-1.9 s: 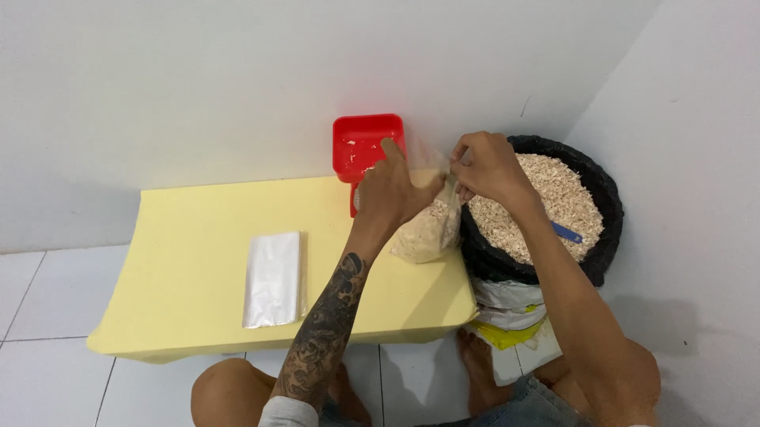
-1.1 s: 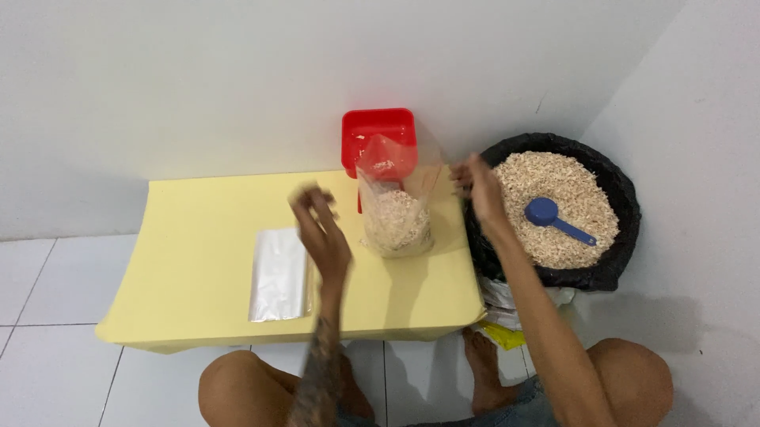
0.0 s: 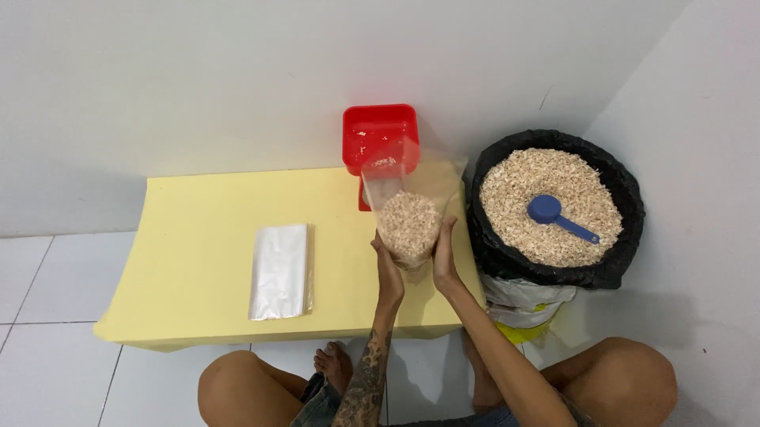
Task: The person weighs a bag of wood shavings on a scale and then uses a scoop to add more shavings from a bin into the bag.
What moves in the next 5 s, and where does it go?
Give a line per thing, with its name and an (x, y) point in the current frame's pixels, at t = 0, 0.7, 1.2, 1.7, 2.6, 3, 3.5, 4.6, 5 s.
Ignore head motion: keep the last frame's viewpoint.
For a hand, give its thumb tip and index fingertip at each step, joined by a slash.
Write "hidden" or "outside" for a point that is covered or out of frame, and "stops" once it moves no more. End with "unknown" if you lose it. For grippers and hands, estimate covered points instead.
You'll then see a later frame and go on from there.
clear plastic bag of wood shavings: (408, 213) (405, 221) (399, 206) (393, 209) (392, 212) stops
blue plastic scoop: (556, 217) (556, 217) (556, 217) (556, 217) (556, 217) (556, 217) (556, 217) (571, 200) (564, 197)
left hand: (372, 235)/(379, 215) (361, 246)/(371, 235) (399, 254)/(367, 217) (393, 256)/(362, 221) (400, 263)/(352, 219) (396, 249)/(365, 227) (400, 263)/(347, 215) (507, 209)/(477, 187) (500, 211)/(479, 185)
right hand: (456, 210)/(440, 205) (398, 273)/(427, 213) (422, 241)/(423, 192) (416, 246)/(415, 197) (466, 238)/(458, 211) (418, 249)/(422, 213) (499, 212)/(492, 191) (572, 210)/(571, 203) (567, 206)/(566, 205)

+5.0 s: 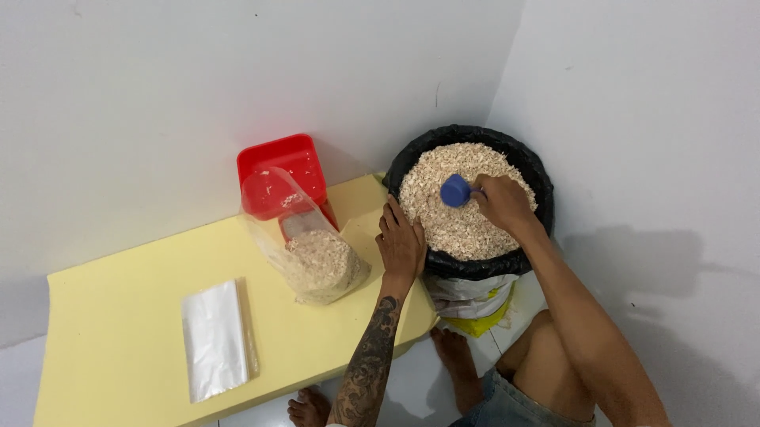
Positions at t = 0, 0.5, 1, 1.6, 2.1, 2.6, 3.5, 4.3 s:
blue plastic scoop: (465, 192) (466, 213) (473, 158) (487, 187) (495, 175) (475, 196) (480, 195) (464, 185)
left hand: (416, 217)/(391, 196) (414, 216)/(389, 196) (417, 219)/(391, 197) (418, 219)/(391, 197) (416, 218)/(389, 198) (413, 216)/(387, 197) (414, 219)/(389, 197) (388, 224)/(387, 192)
right hand: (476, 197)/(475, 195) (481, 215)/(477, 212) (479, 178)/(485, 175) (502, 206)/(499, 206) (505, 191)/(505, 185) (486, 204)/(482, 206) (500, 193)/(492, 202) (481, 185)/(472, 191)

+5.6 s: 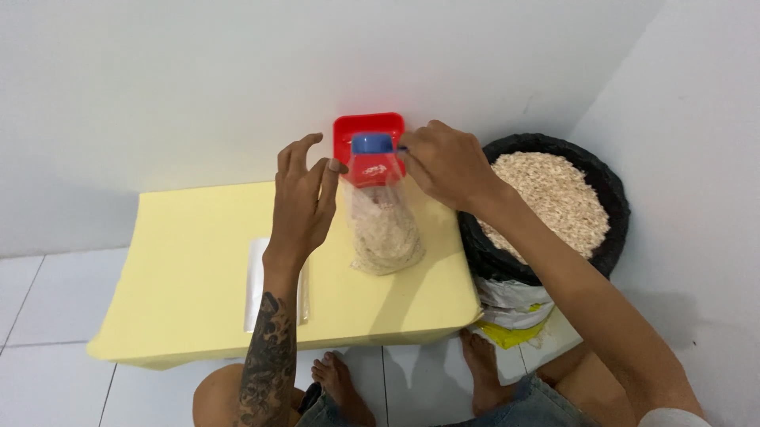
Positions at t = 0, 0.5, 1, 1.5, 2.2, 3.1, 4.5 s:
blue plastic scoop: (381, 145) (522, 199) (552, 206) (539, 212) (539, 212) (404, 136) (513, 193)
left hand: (334, 161)/(344, 174) (494, 217)/(500, 215) (478, 213)/(479, 216) (481, 209)/(478, 215) (481, 214)/(479, 214) (348, 164)/(346, 171) (481, 223)/(486, 219)
right hand: (406, 151)/(413, 156) (540, 212)/(532, 209) (552, 220)/(555, 217) (552, 210)/(544, 218) (556, 213)/(548, 220) (425, 137)/(416, 142) (529, 203)/(524, 197)

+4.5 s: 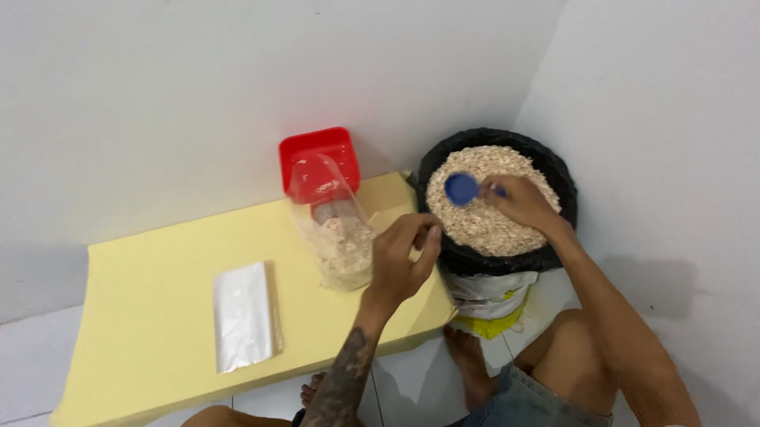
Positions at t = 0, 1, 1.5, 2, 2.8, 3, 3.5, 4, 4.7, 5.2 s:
blue plastic scoop: (471, 190) (481, 195) (511, 191) (488, 206) (493, 198) (492, 189) (376, 147) (323, 163) (449, 144) (489, 200)
left hand: (438, 228)/(442, 223) (419, 211)/(423, 193) (418, 210)/(422, 194) (420, 210)/(423, 192) (426, 207)/(426, 191) (432, 193)/(433, 184) (290, 193)/(274, 184) (279, 196)/(265, 184) (343, 210)/(345, 189) (433, 227)/(433, 216)
right hand: (488, 198)/(482, 193) (489, 207)/(487, 205) (520, 204)/(522, 201) (498, 204)/(492, 208) (509, 200)/(499, 201) (509, 192)/(498, 191) (393, 146)/(385, 151) (344, 166)/(353, 168) (462, 155)/(457, 158) (499, 205)/(498, 205)

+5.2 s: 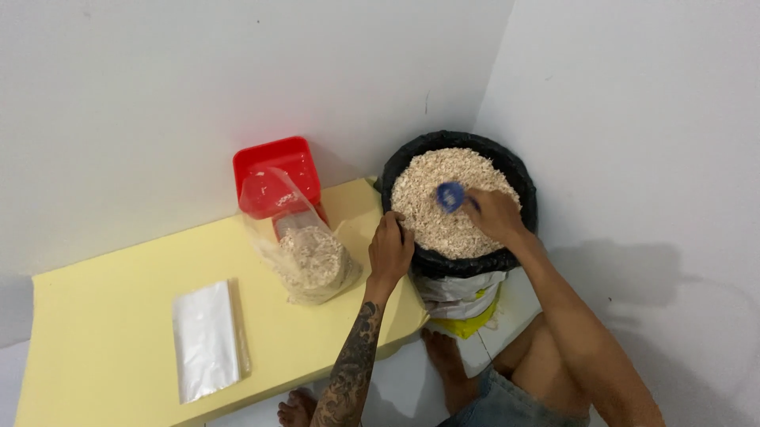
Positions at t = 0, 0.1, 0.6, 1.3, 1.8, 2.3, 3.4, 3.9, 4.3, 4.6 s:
blue plastic scoop: (457, 199) (441, 219) (479, 182) (457, 186) (488, 172) (460, 202) (467, 201) (408, 172) (277, 180) (273, 188)
left hand: (403, 230)/(402, 220) (404, 232)/(401, 219) (400, 233)/(399, 221) (403, 235)/(400, 221) (402, 235)/(399, 222) (403, 235)/(399, 222) (404, 233)/(398, 218) (301, 194)/(295, 176) (234, 216)/(212, 195) (228, 219)/(208, 198)
right hand: (467, 204)/(467, 204) (454, 223)/(450, 219) (489, 190)/(492, 202) (473, 199)/(469, 191) (498, 189)/(498, 186) (472, 209)/(468, 210) (484, 200)/(493, 210) (425, 175)/(414, 172) (307, 179)/(292, 181) (298, 193)/(300, 194)

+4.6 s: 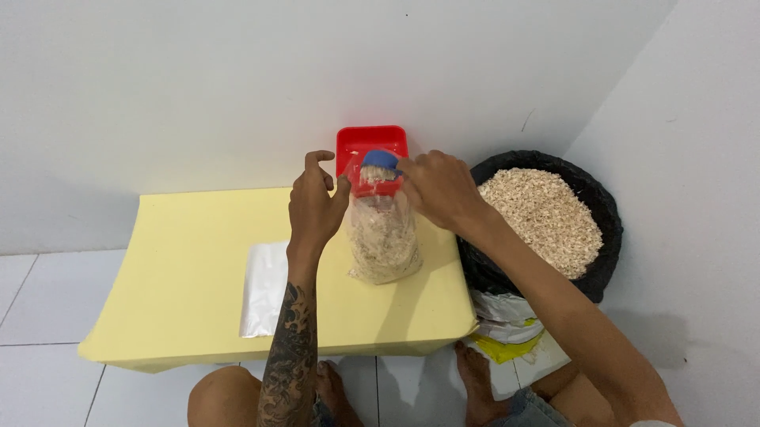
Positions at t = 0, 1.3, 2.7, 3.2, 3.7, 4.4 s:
blue plastic scoop: (387, 164) (520, 231) (529, 218) (537, 233) (547, 228) (545, 215)
left hand: (341, 182)/(329, 160) (468, 234)/(472, 222) (466, 238)/(471, 224) (466, 239)/(471, 224) (465, 239)/(470, 224) (485, 222)/(486, 210)
right hand: (409, 173)/(407, 176) (534, 244)/(530, 234) (547, 232)/(537, 226) (549, 236)/(539, 242) (563, 229)/(555, 238) (566, 219)/(552, 223)

